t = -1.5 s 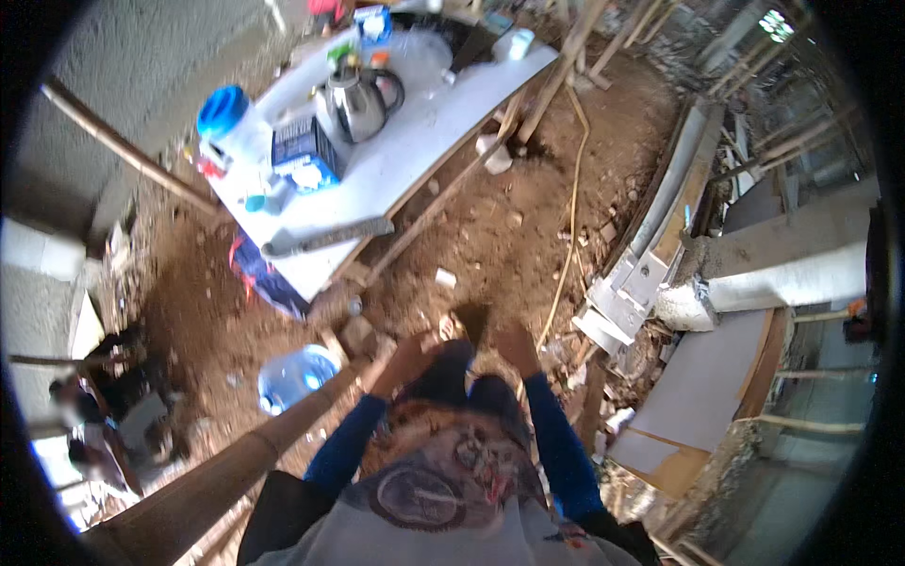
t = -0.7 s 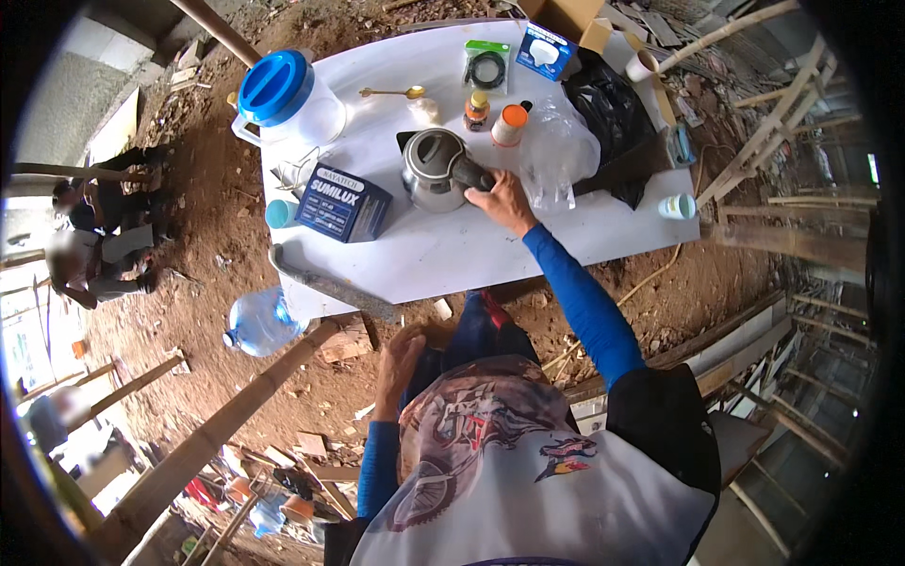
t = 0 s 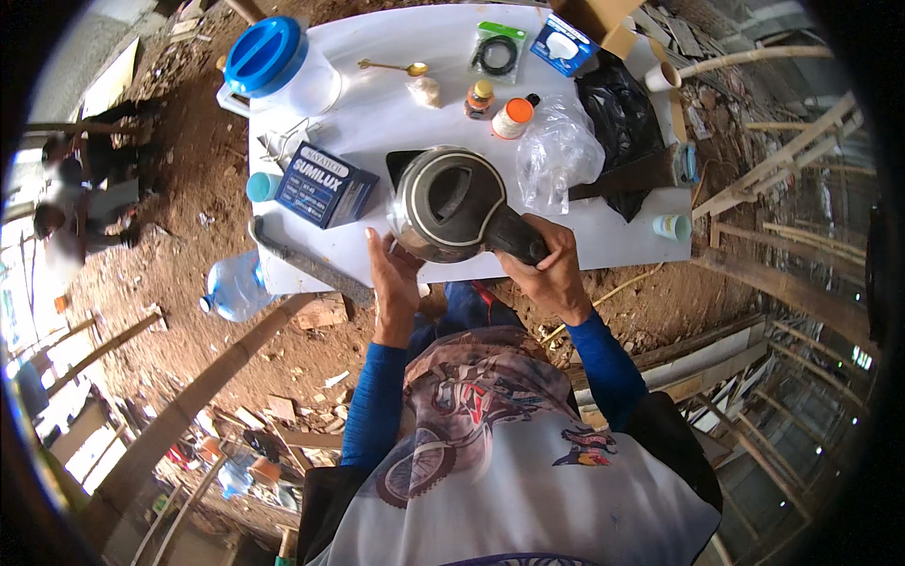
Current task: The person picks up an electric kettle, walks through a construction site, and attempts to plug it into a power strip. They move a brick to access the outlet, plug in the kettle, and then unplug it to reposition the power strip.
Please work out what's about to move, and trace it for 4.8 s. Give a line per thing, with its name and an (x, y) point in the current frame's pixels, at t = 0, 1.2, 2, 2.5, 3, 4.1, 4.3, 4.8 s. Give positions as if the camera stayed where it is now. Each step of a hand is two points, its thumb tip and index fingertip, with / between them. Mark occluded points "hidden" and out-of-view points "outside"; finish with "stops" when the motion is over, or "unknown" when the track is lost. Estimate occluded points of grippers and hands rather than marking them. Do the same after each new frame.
steel electric kettle with black lid and handle: (447, 207) (281, 515) (161, 474) (131, 432) (99, 425) (74, 421) (77, 424) (74, 432)
left hand: (366, 229)/(401, 216) (321, 534)/(317, 532) (210, 492)/(209, 491) (158, 468)/(157, 467) (140, 453)/(140, 453) (79, 424)/(81, 423) (76, 423)/(79, 421) (75, 429)/(76, 432)
right hand: (499, 251)/(514, 247) (295, 493)/(288, 488) (167, 460)/(163, 456) (130, 423)/(125, 413) (97, 415)/(96, 414) (75, 415)/(74, 414) (78, 418)/(77, 416) (76, 423)/(75, 423)

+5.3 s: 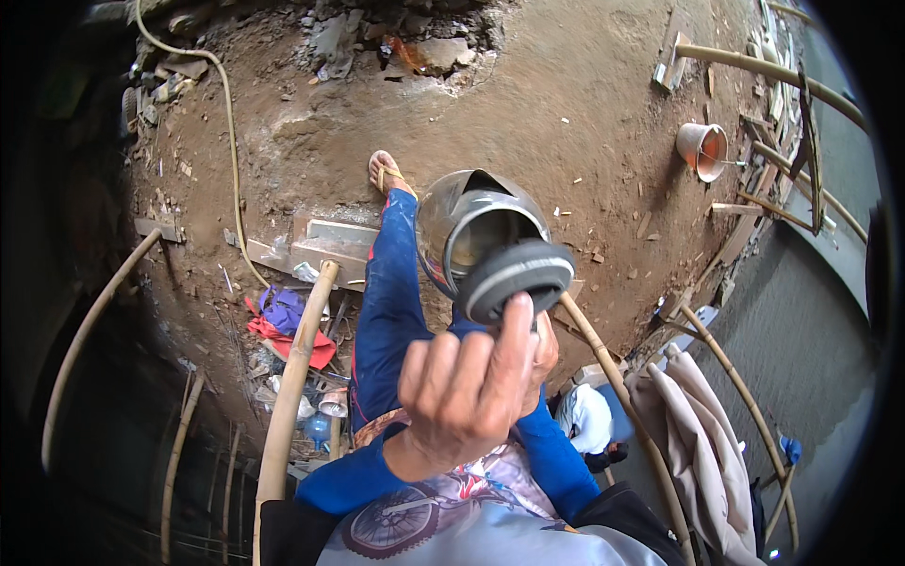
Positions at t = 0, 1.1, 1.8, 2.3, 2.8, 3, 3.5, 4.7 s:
steel electric kettle with black lid and handle: (485, 238) (675, 126) (668, 147) (218, 206) (81, 256) (69, 282) (42, 254) (52, 139)
left hand: (521, 340)/(517, 298) (696, 326)/(752, 280) (697, 323)/(741, 216) (302, 380)/(111, 294) (100, 353)/(105, 332) (87, 319)/(97, 305) (72, 308)/(83, 300) (57, 213)/(62, 210)
right hand: (486, 331)/(508, 314) (604, 316)/(635, 298) (625, 251)/(665, 239) (405, 272)/(424, 239) (111, 290)/(105, 265) (89, 297)/(80, 279) (48, 249)/(42, 237) (53, 142)/(54, 133)

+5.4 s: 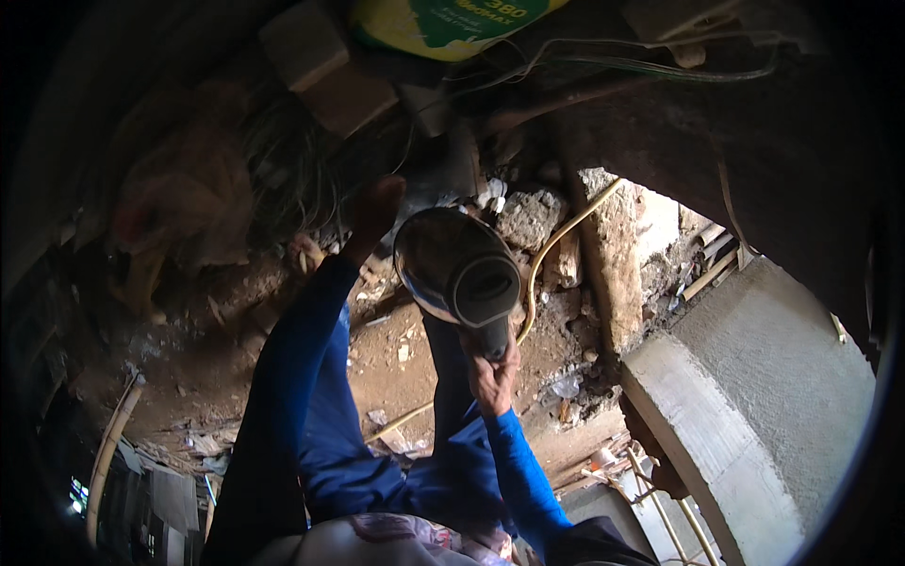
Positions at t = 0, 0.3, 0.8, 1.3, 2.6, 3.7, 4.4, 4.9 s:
steel electric kettle with black lid and handle: (455, 269) (518, 282) (533, 299) (543, 269) (451, 217) (404, 138) (388, 134) (389, 100)
black power cord with plug: hidden hidden hidden hidden (361, 186) (314, 133) hidden hidden
left hand: (403, 188)/(402, 182) (486, 134)/(475, 128) (499, 128)/(489, 131) (432, 193)/(435, 194) (313, 124)/(329, 112) (308, 153)/(317, 136) (259, 63)/(285, 49) (247, 84)/(262, 75)
right hand: (467, 344)/(489, 316) (517, 347)/(538, 329) (534, 354)/(551, 339) (546, 334)/(566, 315) (450, 291)/(469, 274) (415, 212)/(441, 179) (395, 225)/(412, 195) (400, 195)/(422, 164)

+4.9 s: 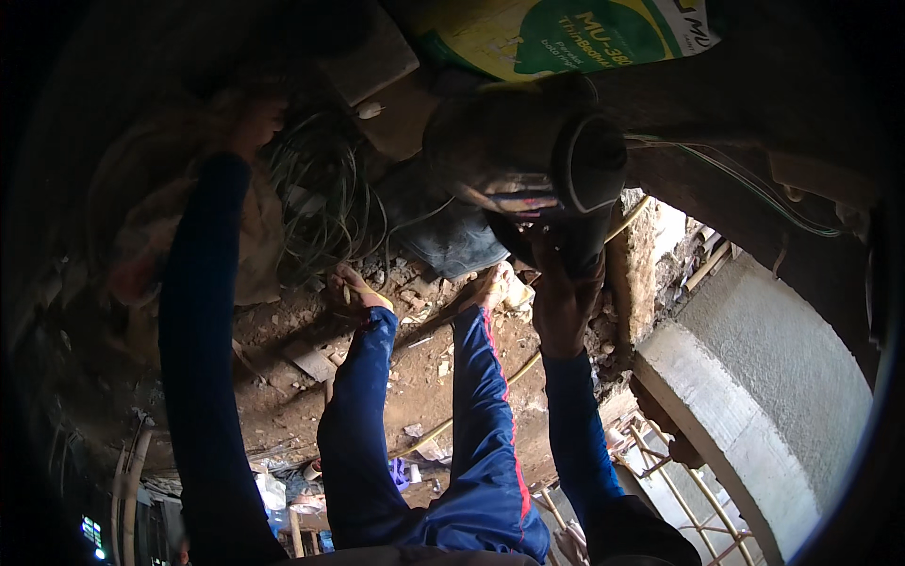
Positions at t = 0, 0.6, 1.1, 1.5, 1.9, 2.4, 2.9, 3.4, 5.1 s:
steel electric kettle with black lid and handle: (520, 147) (409, 37) (366, 60) (376, 63) (383, 57) (374, 62) (377, 54) (376, 55) (363, 44)
left hand: (276, 93)/(293, 82) (360, 142)/(369, 133) (367, 150)/(373, 138) (352, 153)/(358, 140) (342, 143)/(352, 131) (358, 147)/(364, 134) (354, 132)/(359, 120) (343, 129)/(347, 115) (410, 52)/(396, 44)
right hand: (539, 254)/(562, 225) (455, 86)/(474, 62) (417, 66)/(434, 42) (419, 66)/(433, 42) (434, 74)/(447, 48) (408, 87)/(430, 57) (400, 75)/(439, 50) (405, 63)/(439, 43) (406, 364)/(418, 362)

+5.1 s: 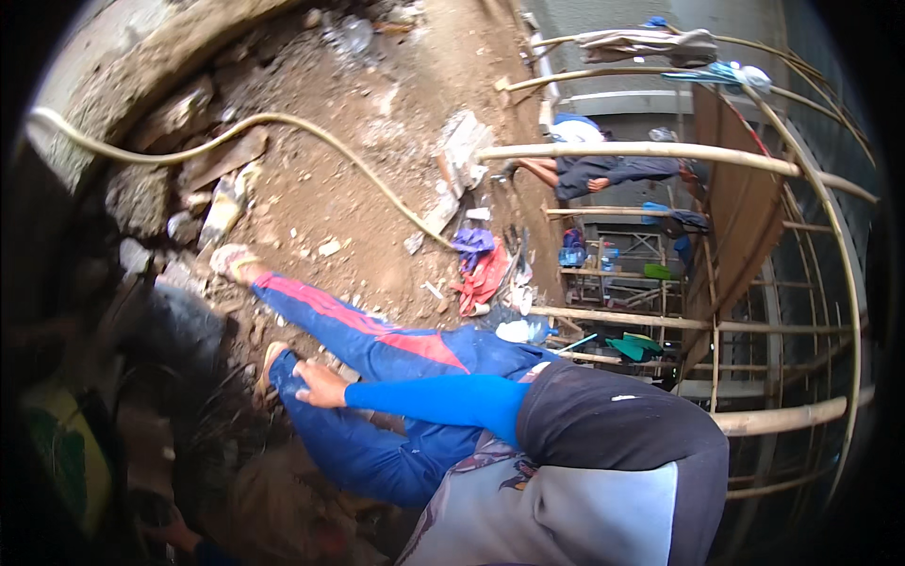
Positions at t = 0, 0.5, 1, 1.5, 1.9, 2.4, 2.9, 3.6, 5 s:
steel electric kettle with black lid and handle: (149, 502) (152, 521) (155, 530) (153, 522) (153, 522) hidden hidden hidden hidden
left hand: (123, 467)/(123, 465) (143, 510)/(143, 510) (162, 497)/(141, 498) (350, 454)/(362, 456) (249, 429)/(258, 434) (302, 359)/(297, 371) (415, 29)/(396, 35) outside outside
right hand: (298, 397)/(296, 373) (307, 361)/(299, 343) (315, 359)/(302, 340) (368, 331)/(341, 319) (389, 258)/(389, 265) (469, 156)/(429, 173) (496, 121)/(491, 132) (483, 144)/(481, 156) (543, 42)/(542, 46)

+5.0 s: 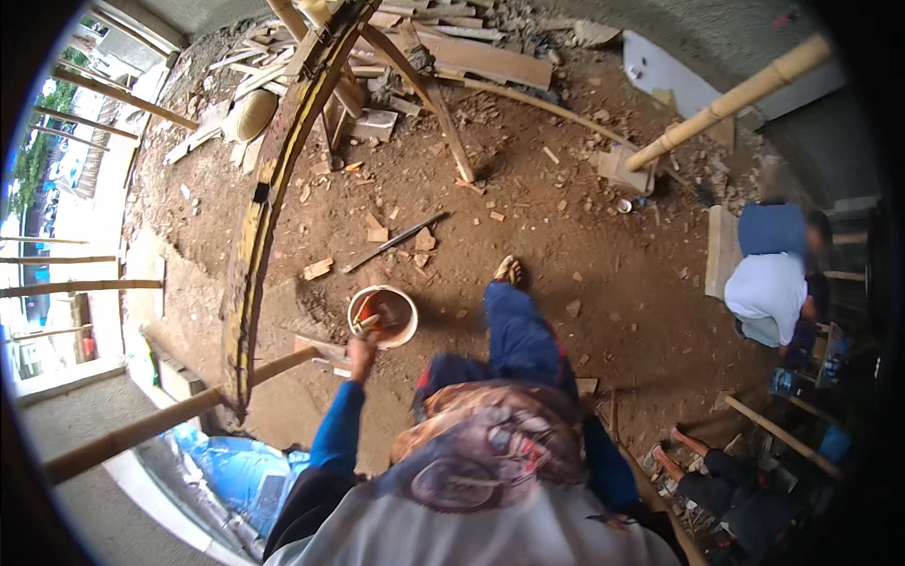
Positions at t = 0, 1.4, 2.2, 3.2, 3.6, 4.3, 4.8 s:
broken pale concrete brick: (595, 33) (595, 33) (598, 37) (541, 12) (497, 58) (421, 212) (387, 371)
left hand: (378, 336)/(377, 335) (554, 51)/(548, 58) (579, 39)/(575, 48) (591, 110)/(586, 119) (623, 168)/(624, 172) (569, 328)/(568, 331) (512, 472)/(515, 465)
right hand: (568, 392)/(573, 392) (605, 48)/(607, 44) (602, 48)/(593, 36) (560, 10)/outside (511, 43)/(481, 36) (425, 188)/(394, 189) (398, 349)/(360, 345)

